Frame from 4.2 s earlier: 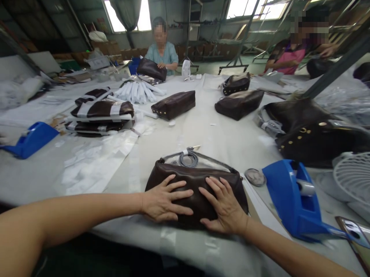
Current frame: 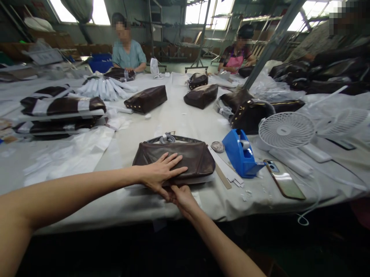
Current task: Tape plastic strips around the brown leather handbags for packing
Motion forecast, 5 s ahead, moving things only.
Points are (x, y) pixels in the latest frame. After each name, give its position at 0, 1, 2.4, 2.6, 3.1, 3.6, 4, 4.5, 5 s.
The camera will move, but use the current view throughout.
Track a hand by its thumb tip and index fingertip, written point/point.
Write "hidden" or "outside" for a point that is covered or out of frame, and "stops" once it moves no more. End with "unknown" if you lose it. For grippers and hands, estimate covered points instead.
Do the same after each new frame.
translucent plastic strip: hidden hidden hidden hidden hidden (186, 136) (200, 128) (199, 157) (197, 160)
left hand: (170, 195)/(187, 167) (165, 182)/(185, 179) (196, 185)/(202, 163) (196, 184)/(202, 162) (196, 182)/(201, 161) (196, 183)/(202, 163) (193, 185)/(203, 164) (193, 183)/(199, 166) (195, 186)/(201, 172)
right hand: (167, 181)/(165, 182) (181, 176)/(182, 185) (191, 141)/(190, 144) (185, 144)/(189, 143) (189, 144)/(189, 143) (186, 133)/(191, 136) (206, 118)/(206, 120) (209, 171)/(203, 168) (207, 182)/(200, 177)

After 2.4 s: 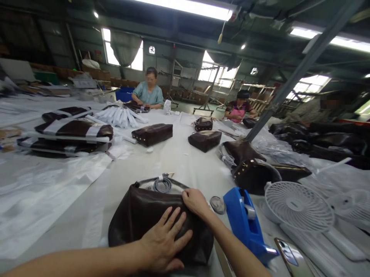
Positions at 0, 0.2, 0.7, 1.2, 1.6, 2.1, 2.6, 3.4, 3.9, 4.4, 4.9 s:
translucent plastic strip: hidden hidden hidden (181, 186) (196, 182) (190, 221) (188, 223) (187, 229) (187, 228) (186, 226) (188, 224)
piece of clear tape: hidden hidden hidden hidden hidden hidden hidden outside outside (193, 265) (193, 259)
left hand: (181, 266)/(193, 232) (181, 265)/(193, 230) (181, 259)/(192, 229) (181, 260)/(192, 231) (177, 263)/(193, 233) (178, 260)/(188, 234) (179, 267)/(190, 244) (178, 263)/(191, 253) (178, 262)/(190, 251) (177, 261)/(192, 251) (177, 260)/(192, 248)
right hand: (186, 192)/(183, 194) (179, 192)/(183, 191) (183, 193)/(183, 190) (181, 183)/(186, 186) (204, 174)/(204, 174) (200, 246)/(193, 242) (195, 265)/(187, 254) outside outside outside/(198, 264) (196, 262)/(190, 265)

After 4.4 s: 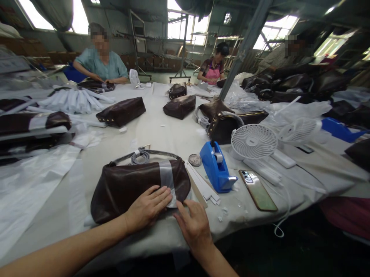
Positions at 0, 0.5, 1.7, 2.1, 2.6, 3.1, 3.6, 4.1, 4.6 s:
translucent plastic strip: (167, 182) (167, 179) (171, 189) (168, 186) (168, 176) (168, 179) (168, 179) (169, 182) (168, 182)
left hand: (163, 207)/(174, 197) (162, 207)/(173, 195) (163, 211)/(174, 206) (165, 207)/(175, 200) (165, 211)/(175, 206) (164, 213)/(169, 211) stops
right hand: (179, 212)/(178, 203) (175, 202)/(171, 206) (158, 152)/(159, 150) (157, 155)/(155, 154) (174, 202)/(168, 189) (179, 206)/(170, 191) (174, 208)/(169, 191) (185, 228)/(176, 206) (187, 234)/(177, 233)

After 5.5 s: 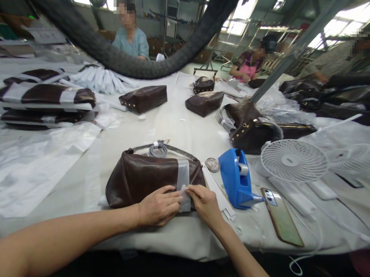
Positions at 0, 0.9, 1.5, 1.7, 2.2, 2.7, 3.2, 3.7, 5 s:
brown leather handbag: (155, 182) (155, 183) (153, 185) (153, 183) (148, 187) (147, 189) (148, 188) (147, 189) (152, 181)
translucent plastic strip: (184, 182) (190, 181) (196, 183) (197, 183) (194, 190) (192, 193) (193, 194) (193, 195) (175, 182)
piece of clear tape: hidden hidden hidden hidden hidden (254, 191) (270, 207) (261, 214) hidden
left hand: (177, 210)/(178, 210) (174, 207)/(186, 201) (176, 216)/(189, 215) (174, 210)/(188, 206) (176, 210)/(187, 206) (174, 211)/(188, 207) (173, 211)/(187, 208) (174, 210)/(187, 208) (177, 209)/(186, 204)
right hand: (189, 190)/(185, 190) (187, 187)/(182, 180) (186, 187)/(179, 181) (186, 187)/(180, 181) (236, 184)/(231, 182) (256, 187)/(253, 196) (273, 207)/(267, 210) (265, 217)/(261, 221) (182, 181)/(183, 182)

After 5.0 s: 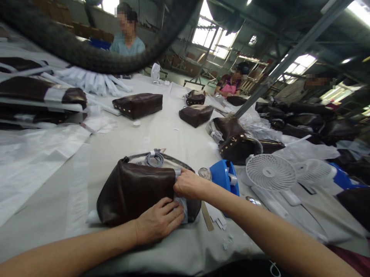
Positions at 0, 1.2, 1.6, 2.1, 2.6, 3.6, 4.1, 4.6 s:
brown leather handbag: (148, 192) (155, 193) (153, 192) (157, 195) (161, 194) (166, 175) (166, 177) (166, 178)
translucent plastic strip: (180, 196) (188, 179) stops
left hand: (175, 222)/(183, 216) (116, 185)/(111, 168) (114, 193)/(111, 176) (115, 197)/(113, 177) (118, 199)/(113, 181) unknown
right hand: (179, 192)/(179, 192) (166, 185)/(170, 172) (165, 184)/(168, 172) (161, 188)/(167, 174) (126, 198)/(131, 174) (144, 176)/(142, 170) unknown

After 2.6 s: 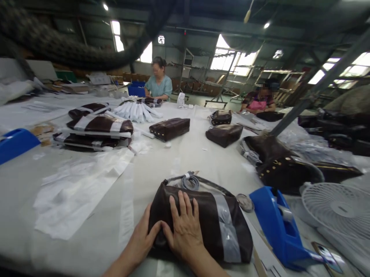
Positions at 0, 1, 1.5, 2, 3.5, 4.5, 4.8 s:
brown leather handbag: (198, 223) (202, 202) (202, 204) (202, 206) (200, 208) (201, 212) (202, 213)
right hand: (165, 222)/(169, 197) (180, 201)/(178, 194) unknown

